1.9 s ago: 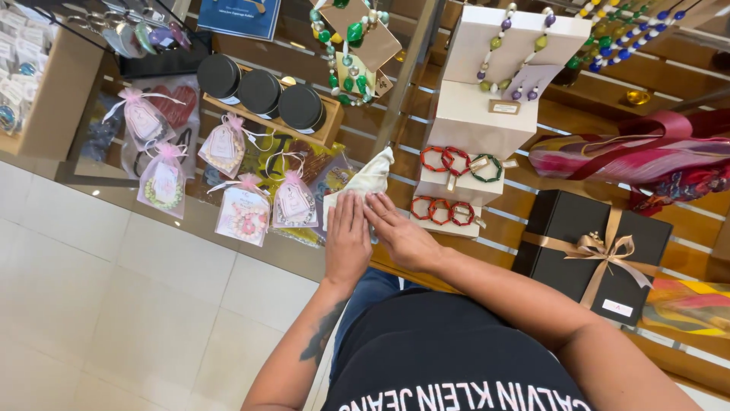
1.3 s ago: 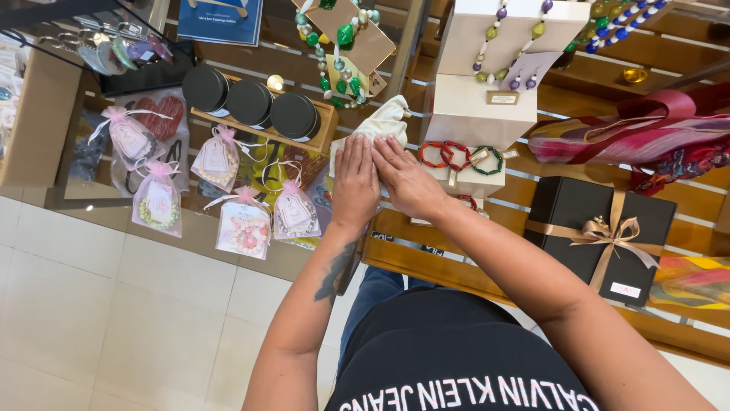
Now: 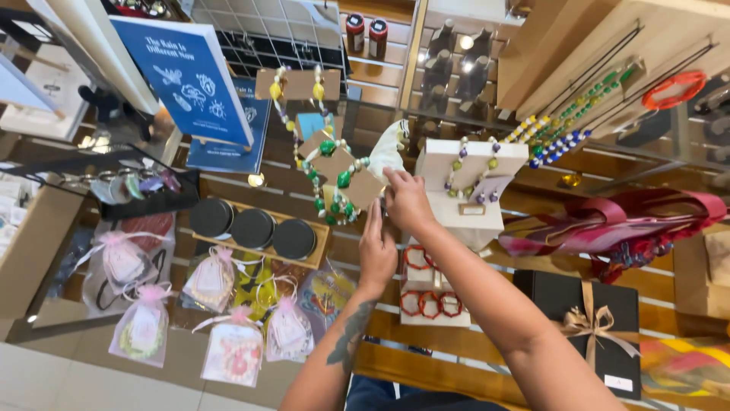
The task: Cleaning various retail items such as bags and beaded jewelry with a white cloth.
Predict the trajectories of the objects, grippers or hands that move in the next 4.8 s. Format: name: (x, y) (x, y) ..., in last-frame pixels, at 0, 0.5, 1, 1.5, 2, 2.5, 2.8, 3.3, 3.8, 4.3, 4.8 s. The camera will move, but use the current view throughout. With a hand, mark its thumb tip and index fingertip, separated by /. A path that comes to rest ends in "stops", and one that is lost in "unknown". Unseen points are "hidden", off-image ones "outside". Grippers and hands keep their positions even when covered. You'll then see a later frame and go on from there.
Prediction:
white cleaning cloth: (388, 151) (381, 135) (384, 122) (389, 177) (376, 260) (352, 300) (346, 339) (344, 333) (344, 333) (365, 408) (363, 382)
left hand: (385, 235)/(379, 199) (384, 218)/(387, 200) (387, 209)/(394, 207) (395, 263)/(378, 228) (378, 325)/(361, 296) (359, 368)/(345, 332) (392, 401)/(384, 359) (382, 387)/(382, 352) (376, 392)/(381, 357) outside/(365, 362) (334, 370)/(341, 352)
right hand: (388, 192)/(382, 171) (371, 171)/(366, 148) (359, 147)/(370, 127) (382, 208)/(380, 192) (374, 291)/(367, 266) (358, 345)/(347, 315) (359, 388)/(349, 354) (349, 392)/(340, 365) (343, 398)/(337, 380) (364, 374)/(360, 373) (374, 361)/(376, 347)

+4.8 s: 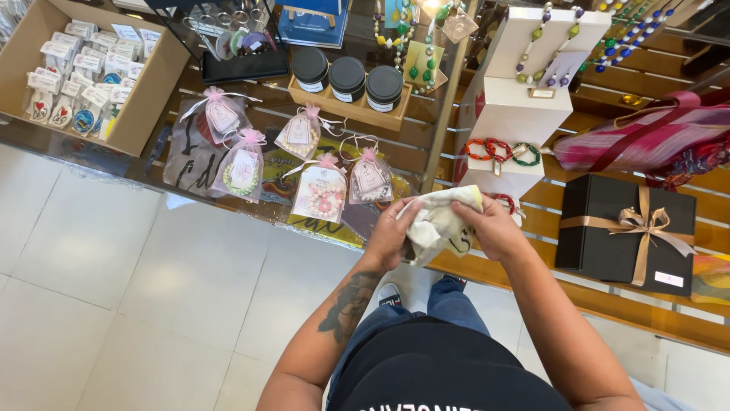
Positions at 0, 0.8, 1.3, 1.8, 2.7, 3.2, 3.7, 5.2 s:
white cleaning cloth: (441, 223) (418, 219) (444, 225) (425, 196) (414, 145) (418, 130) (418, 147) (405, 206)
left hand: (419, 204)/(422, 197) (437, 234)/(427, 207) (415, 225)/(417, 222) (414, 197)/(408, 178) (411, 188)/(412, 158) (410, 181)/(411, 149) (410, 193)/(414, 162) (375, 227)/(375, 199)
right hand: (453, 205)/(453, 196) (423, 220)/(420, 200) (484, 172)/(473, 176) (445, 190)/(450, 174) (424, 182)/(413, 155) (427, 168)/(414, 140) (431, 181)/(418, 158) (398, 241)/(403, 209)

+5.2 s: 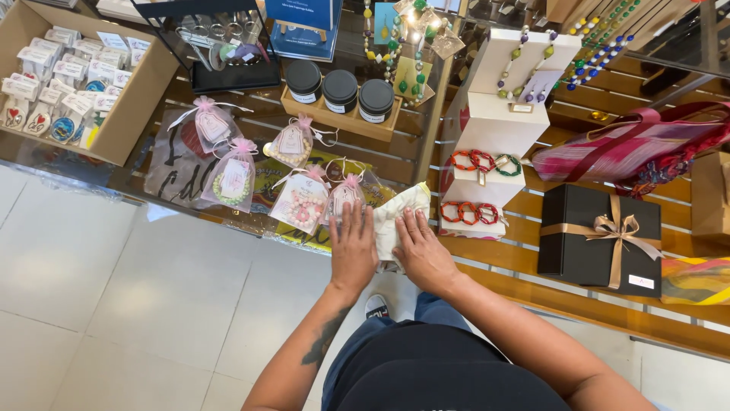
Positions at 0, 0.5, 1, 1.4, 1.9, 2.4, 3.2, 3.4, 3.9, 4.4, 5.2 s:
white cleaning cloth: (399, 215) (402, 214) (406, 203) (411, 181) (415, 147) (414, 164) (396, 229) (394, 231) (394, 239) (404, 215) (407, 221)
left hand: (371, 235)/(371, 208) (377, 225)/(370, 189) (404, 252)/(405, 220) (405, 227)/(407, 196) (409, 193)/(410, 162) (410, 210)/(412, 180) (364, 227)/(368, 202) (367, 225)/(372, 200) (360, 228)/(371, 202) (416, 247)/(415, 224) (425, 260)/(420, 230)
right hand: (394, 250)/(398, 218) (397, 248)/(400, 216) (408, 245)/(402, 217) (417, 219)/(408, 191) (424, 183)/(412, 157) (420, 199)/(413, 178) (388, 266)/(387, 240) (392, 268)/(381, 245) (400, 271)/(378, 256) (405, 257)/(398, 242) (415, 264)/(403, 245)

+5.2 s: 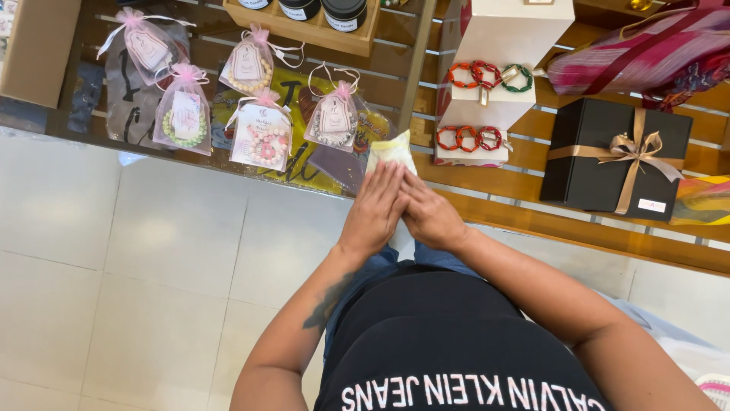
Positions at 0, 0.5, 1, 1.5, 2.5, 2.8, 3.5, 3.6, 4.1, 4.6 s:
white cleaning cloth: (390, 155) (388, 139) (387, 148) (384, 162) (378, 181) (356, 189) (367, 185) (374, 184) (378, 172) (397, 127)
left hand: (410, 199)/(404, 166) (403, 177)/(397, 147) (401, 186)/(398, 158) (399, 195)/(396, 170) (377, 209)/(383, 184) (336, 207)/(347, 184) (348, 208)/(357, 184) (360, 208)/(367, 185) (374, 199)/(377, 176) (406, 156)/(408, 139)
right hand: (400, 204)/(385, 184) (399, 183)/(385, 167) (398, 194)/(387, 177) (398, 201)/(386, 187) (374, 217)/(366, 198) (340, 212)/(332, 191) (350, 216)/(345, 196) (362, 219)/(355, 198) (376, 214)/(365, 187) (404, 182)/(397, 150)

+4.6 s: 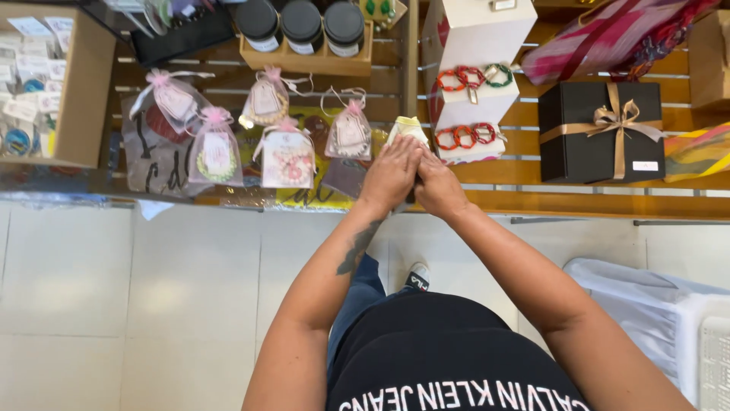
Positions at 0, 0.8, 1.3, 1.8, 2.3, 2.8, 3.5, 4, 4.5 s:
white cleaning cloth: (407, 132) (408, 78) (407, 55) (407, 46) (406, 64) (405, 121) (403, 139) (409, 59) (405, 47)
left hand: (421, 156)/(418, 142) (421, 100)/(417, 88) (421, 75)/(415, 64) (424, 65)/(415, 52) (422, 87)/(415, 71) (420, 152)/(415, 129) (417, 170)/(412, 147) (426, 80)/(416, 64) (422, 66)/(411, 54)
right hand: (421, 181)/(410, 154) (410, 137)/(405, 108) (413, 113)/(407, 78) (414, 104)/(406, 71) (417, 124)/(406, 89) (416, 176)/(403, 148) (413, 195)/(401, 165) (428, 113)/(411, 84) (430, 99)/(410, 73)

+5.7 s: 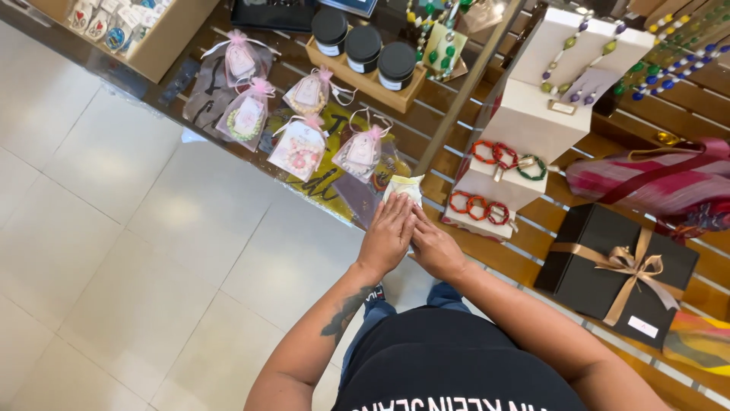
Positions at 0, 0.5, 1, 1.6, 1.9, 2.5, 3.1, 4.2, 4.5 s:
white cleaning cloth: (403, 192) (503, 257) (535, 235) (574, 173) (615, 122) (574, 122) (571, 129) outside outside
small wooden price label: (561, 107) (561, 107) (561, 107) (561, 107) (561, 107) (557, 93) (550, 107) (600, 70) (600, 70)
left hand: (415, 219)/(413, 200) (509, 232)/(499, 224) (526, 216)/(524, 211) (544, 166)/(543, 152) (527, 135)/(534, 105) (524, 123)/(537, 99) (545, 116)/(547, 101) (693, 61)/(705, 49) (668, 77)/(680, 66)
right hand: (413, 239)/(402, 219) (506, 245)/(497, 242) (555, 231)/(542, 230) (589, 178)/(593, 170) (613, 130)/(626, 107) (582, 130)/(583, 115) (575, 141)/(576, 124) outside outside

